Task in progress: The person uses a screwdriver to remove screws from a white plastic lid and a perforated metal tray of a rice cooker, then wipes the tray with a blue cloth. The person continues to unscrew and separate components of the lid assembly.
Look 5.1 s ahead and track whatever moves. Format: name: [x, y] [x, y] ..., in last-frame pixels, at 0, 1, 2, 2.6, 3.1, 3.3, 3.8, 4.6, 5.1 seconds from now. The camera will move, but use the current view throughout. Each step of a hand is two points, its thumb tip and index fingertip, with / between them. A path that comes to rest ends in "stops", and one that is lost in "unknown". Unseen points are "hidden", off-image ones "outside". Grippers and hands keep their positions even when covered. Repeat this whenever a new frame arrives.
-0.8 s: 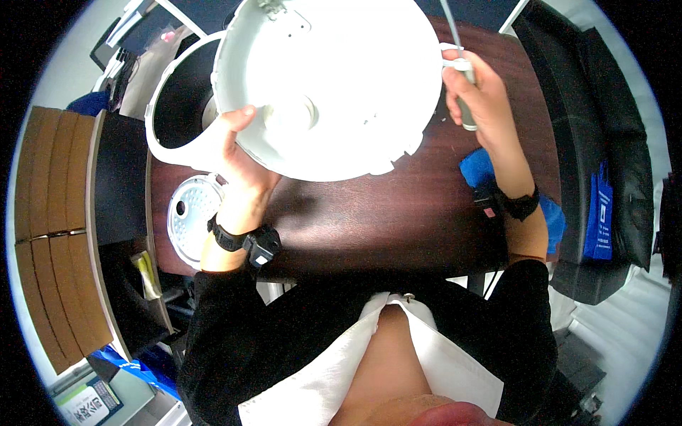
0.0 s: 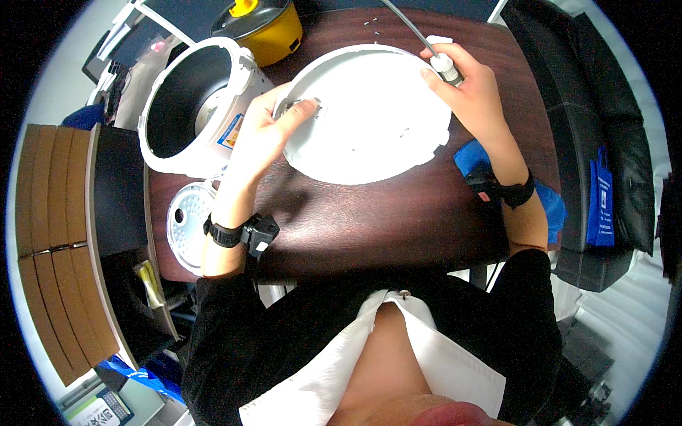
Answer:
white plastic rice cooker lid: [364, 114] [352, 70] [257, 57] [259, 58] [263, 59] [264, 60] [260, 61] [265, 65] [251, 64]
screwdriver with gray and white handle: [434, 55] [461, 56] [472, 66] [381, 141] [375, 146] [375, 146] [376, 146] [379, 127] [377, 138]
left hand: [315, 105]/[320, 94] [286, 95]/[269, 60] [221, 120]/[217, 85] [218, 121]/[212, 89] [233, 126]/[230, 114] [226, 127]/[230, 112] [233, 134]/[223, 108] [264, 144]/[248, 131] [224, 131]/[210, 100]
right hand: [422, 75]/[425, 55] [437, 65]/[435, 55] [471, 78]/[449, 62] [391, 139]/[370, 152] [389, 138]/[362, 158] [390, 140]/[363, 159] [390, 139]/[361, 161] [384, 144]/[382, 124] [389, 133]/[365, 152]

